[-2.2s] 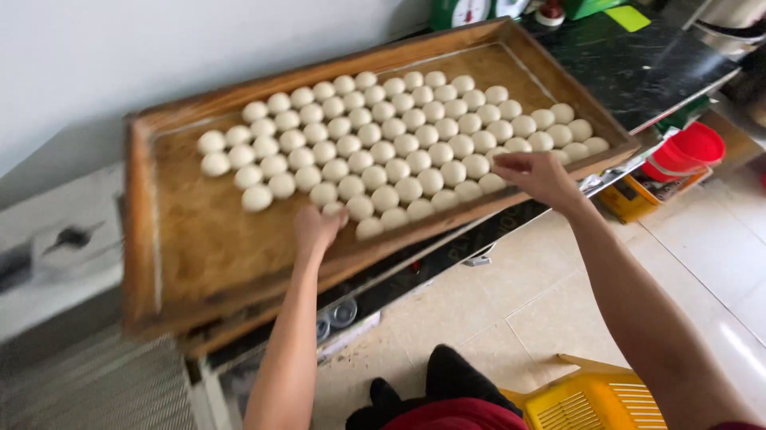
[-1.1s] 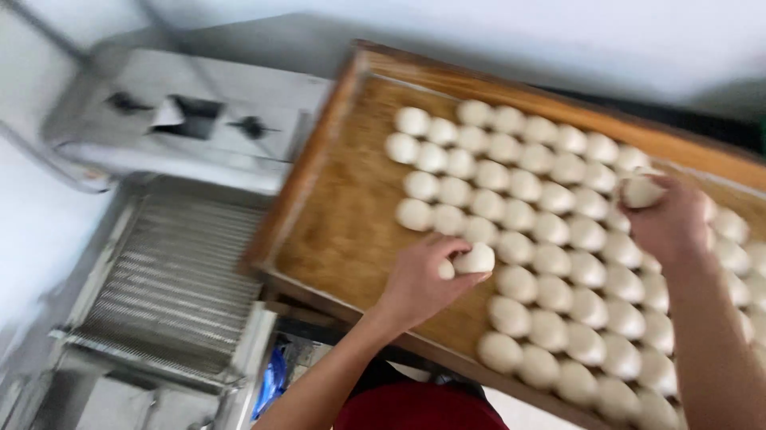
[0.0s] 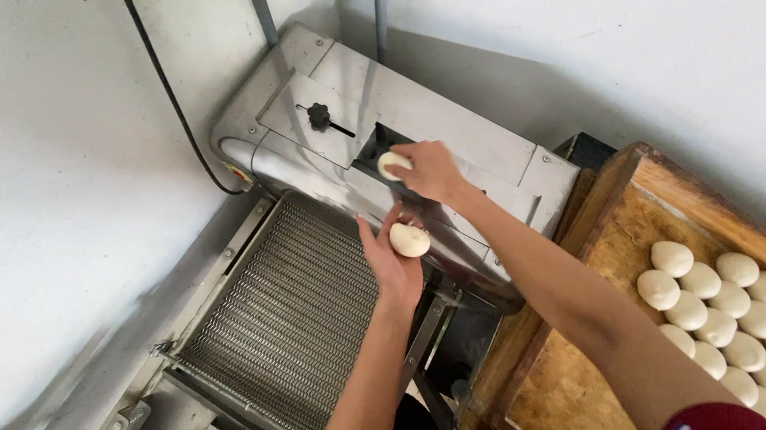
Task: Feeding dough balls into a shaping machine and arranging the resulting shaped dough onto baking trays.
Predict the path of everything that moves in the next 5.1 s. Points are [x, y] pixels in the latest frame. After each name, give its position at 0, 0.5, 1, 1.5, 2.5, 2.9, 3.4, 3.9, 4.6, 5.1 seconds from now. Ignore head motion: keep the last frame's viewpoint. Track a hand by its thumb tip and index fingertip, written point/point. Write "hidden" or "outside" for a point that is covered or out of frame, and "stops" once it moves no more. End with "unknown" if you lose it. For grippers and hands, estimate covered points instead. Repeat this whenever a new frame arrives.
round dough ball: [409, 240] [408, 170] hidden hidden hidden hidden hidden hidden hidden hidden
round dough ball: [657, 289] [657, 289] [657, 289] [652, 309] [471, 304] [408, 251] [410, 240] [399, 171] hidden hidden
round dough ball: [671, 258] [671, 258] [671, 258] [671, 258] [475, 265] [406, 217] [393, 172] hidden hidden hidden
round dough ball: outside outside outside outside [477, 190] [393, 173] hidden hidden hidden hidden
left hand: [358, 219]/[401, 205] [367, 212]/[387, 194] [667, 299]/[643, 267] [672, 329]/[648, 298] [475, 269]/[467, 245] [382, 221]/[407, 212] [363, 224]/[399, 204] [364, 269]/[385, 237] outside outside
right hand: [389, 169]/[389, 160] [399, 172]/[403, 157] [718, 219]/[711, 196] outside [485, 205]/[489, 178] [413, 185]/[410, 178] [400, 163]/[398, 158] [400, 167]/[403, 151] outside outside

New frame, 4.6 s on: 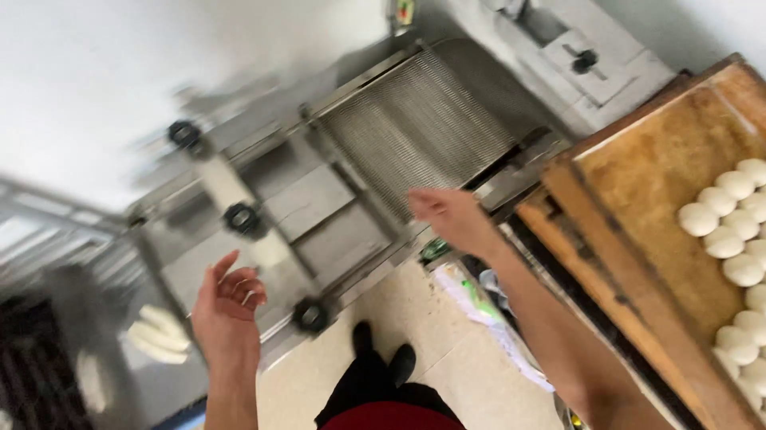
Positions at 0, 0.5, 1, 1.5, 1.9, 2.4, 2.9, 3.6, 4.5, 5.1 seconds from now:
elongated dough roll: hidden [149, 319] [92, 351] outside outside stops
elongated dough roll: hidden hidden hidden [23, 388] [111, 346] outside outside outside stops
elongated dough roll: hidden hidden hidden hidden hidden hidden outside [113, 324] outside outside
left hand: [210, 268]/[239, 254] outside outside outside outside outside outside outside/[0, 402] outside outside
right hand: [414, 205]/[408, 192] [164, 334]/[178, 325] [82, 360]/[90, 336] outside [153, 341]/[170, 324] outside outside [143, 325]/[162, 309] outside [155, 335]/[173, 318]

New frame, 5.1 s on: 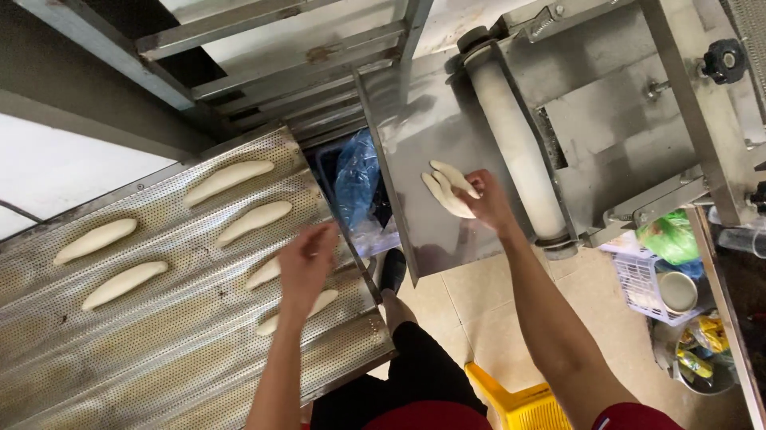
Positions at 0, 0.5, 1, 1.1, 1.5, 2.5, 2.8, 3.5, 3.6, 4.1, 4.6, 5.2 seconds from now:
elongated dough roll: [456, 179] [409, 211] [151, 324] [150, 324] [157, 318] [157, 318] [157, 318] [157, 318] [157, 318] [157, 318] [157, 318] hidden
elongated dough roll: hidden hidden [390, 241] [390, 241] [449, 193] [203, 394] [175, 378] [186, 361] [186, 361] [186, 361] [186, 361] hidden
elongated dough roll: hidden hidden [442, 197] [442, 197] [442, 197] [442, 197] [442, 197] [452, 188] [450, 209] [325, 351] [336, 348] hidden
left hand: [334, 233]/[334, 227] [370, 235]/[363, 215] [128, 324]/[140, 315] [134, 321]/[130, 315] [175, 307]/[168, 303] [202, 375]/[211, 358] [169, 363]/[152, 376] [382, 266]/[380, 255] [401, 256]/[402, 249] [313, 362]/[316, 339] [315, 372]/[304, 353] outside
right hand: [455, 190]/[467, 177] [426, 210]/[411, 197] [162, 340]/[155, 320] [167, 334]/[156, 317] [453, 185]/[461, 174] [228, 389]/[215, 367] [213, 371]/[204, 356] [457, 205]/[459, 186] [445, 220]/[446, 197] [357, 356]/[344, 340] [391, 336]/[376, 318] outside

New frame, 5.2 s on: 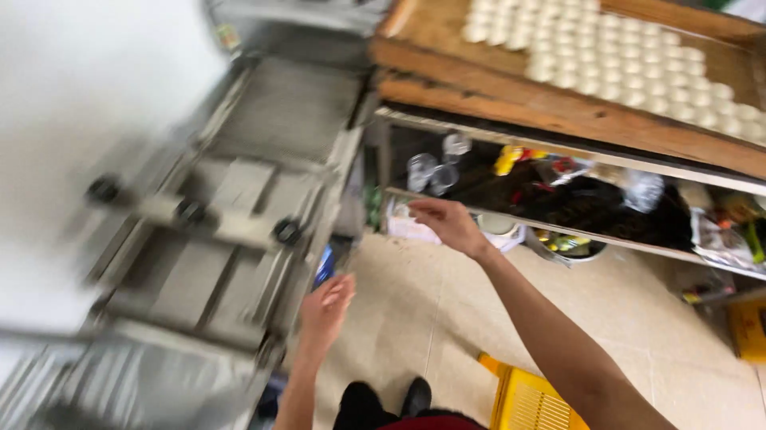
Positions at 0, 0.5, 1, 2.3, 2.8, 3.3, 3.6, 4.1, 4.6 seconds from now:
round dough ball: hidden [541, 63] [539, 68] [344, 8] [321, 6] [321, 8] outside hidden hidden
round dough ball: hidden [539, 83] [539, 83] outside outside outside hidden hidden hidden
round dough ball: hidden [691, 51] [691, 51] hidden hidden hidden hidden hidden [664, 45]
left hand: [346, 290]/[346, 280] [544, 65]/[532, 63] [544, 76]/[533, 67] outside outside [293, 5]/[314, 5] [292, 1]/[308, 3] outside [478, 17]/[469, 15]
right hand: [418, 217]/[411, 204] [618, 112]/[618, 107] outside outside outside outside outside outside [660, 40]/[670, 24]

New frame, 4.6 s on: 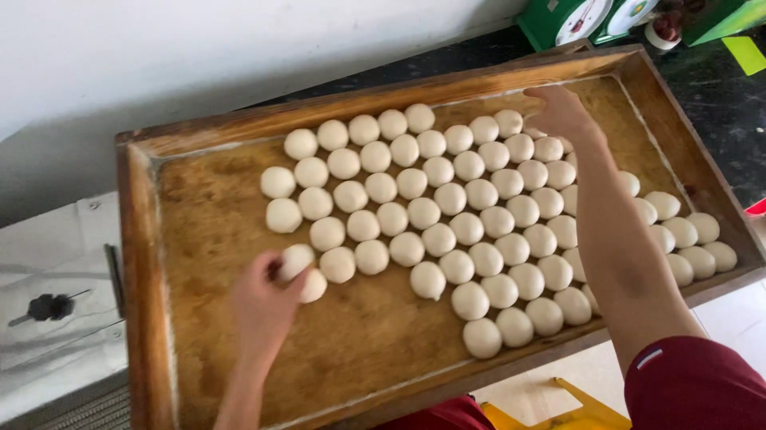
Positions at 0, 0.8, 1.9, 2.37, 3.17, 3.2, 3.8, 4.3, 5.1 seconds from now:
round dough ball: [294, 260] [244, 351] [43, 393] outside hidden hidden hidden hidden hidden
round dough ball: [311, 285] [269, 327] outside hidden hidden hidden hidden hidden hidden
round dough ball: [536, 125] [349, 142] hidden hidden hidden hidden hidden hidden hidden
left hand: [306, 273]/[285, 260] [280, 347]/[262, 323] outside/[5, 370] outside outside outside outside outside outside
right hand: [530, 120]/[527, 88] [331, 172]/[315, 150] outside outside outside outside outside outside outside

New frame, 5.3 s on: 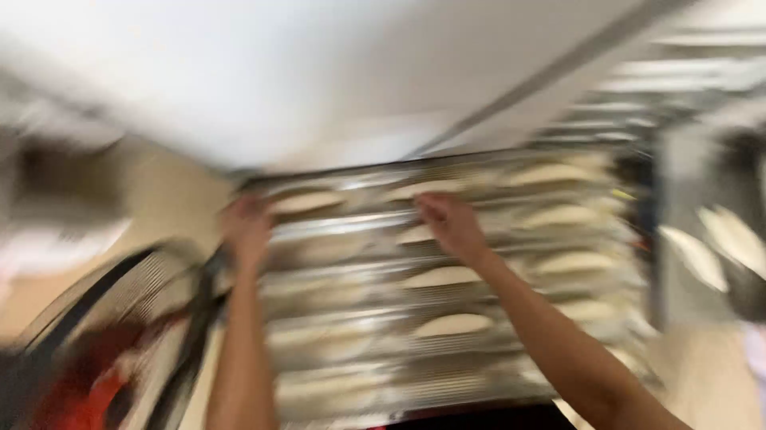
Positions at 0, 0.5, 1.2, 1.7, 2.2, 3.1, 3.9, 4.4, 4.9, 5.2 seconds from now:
elongated dough roll: [742, 236] outside [500, 264] [301, 243] [299, 235] stops
elongated dough roll: hidden [736, 241] [736, 241] [736, 241] [741, 238] [363, 296] hidden hidden [306, 278] [306, 278]
elongated dough roll: hidden hidden hidden hidden [752, 223] hidden [757, 229] outside [556, 315] [342, 351]
left hand: [233, 209]/[251, 206] [552, 264]/[547, 255] [466, 247]/[464, 248] [277, 239]/[267, 244] [462, 250]/[441, 228] [346, 296]/[342, 291] [435, 272]/[428, 261] [732, 309]/[722, 296] [539, 299]/[530, 285] [322, 341]/[319, 334]
right hand: [415, 209]/[410, 197] [753, 249]/outside [517, 271]/[505, 250] [335, 248]/[325, 235] [743, 247]/outside [386, 320]/[379, 294] [757, 233]/[763, 229] outside [570, 300]/[548, 313] [355, 372]/[348, 344]

